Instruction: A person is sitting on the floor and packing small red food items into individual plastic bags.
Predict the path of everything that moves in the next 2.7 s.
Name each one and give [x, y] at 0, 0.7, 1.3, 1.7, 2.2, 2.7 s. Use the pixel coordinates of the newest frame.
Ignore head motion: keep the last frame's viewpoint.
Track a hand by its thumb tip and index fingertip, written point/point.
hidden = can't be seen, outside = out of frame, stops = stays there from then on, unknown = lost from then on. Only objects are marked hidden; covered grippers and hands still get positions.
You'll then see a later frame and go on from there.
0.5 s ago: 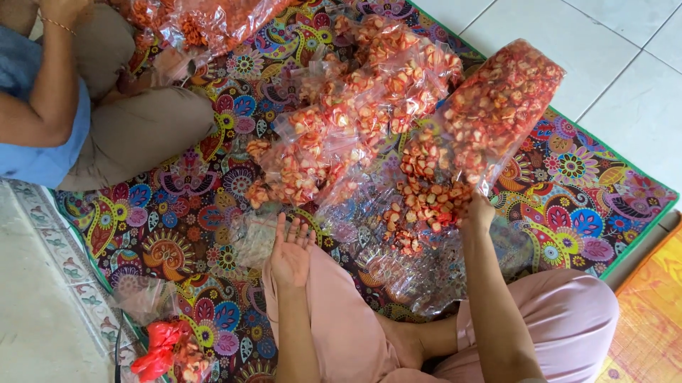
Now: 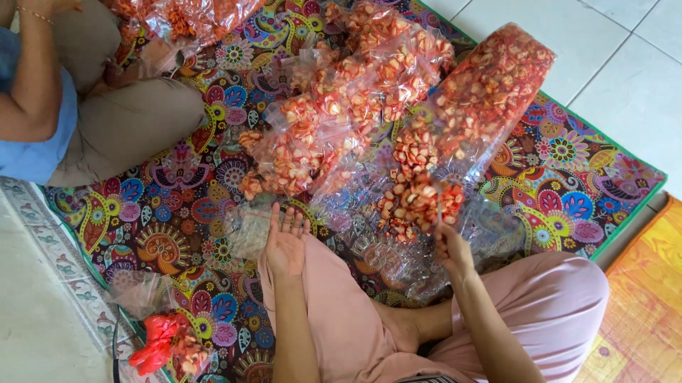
metal spoon: [439, 204] [450, 158] [450, 189] [429, 155] [423, 202] [466, 168]
right hand: [441, 224]/[440, 238] [456, 162]/[454, 168] [451, 202]/[448, 212] [431, 158]/[429, 168] [435, 224]/[436, 236] [459, 182]/[457, 185]

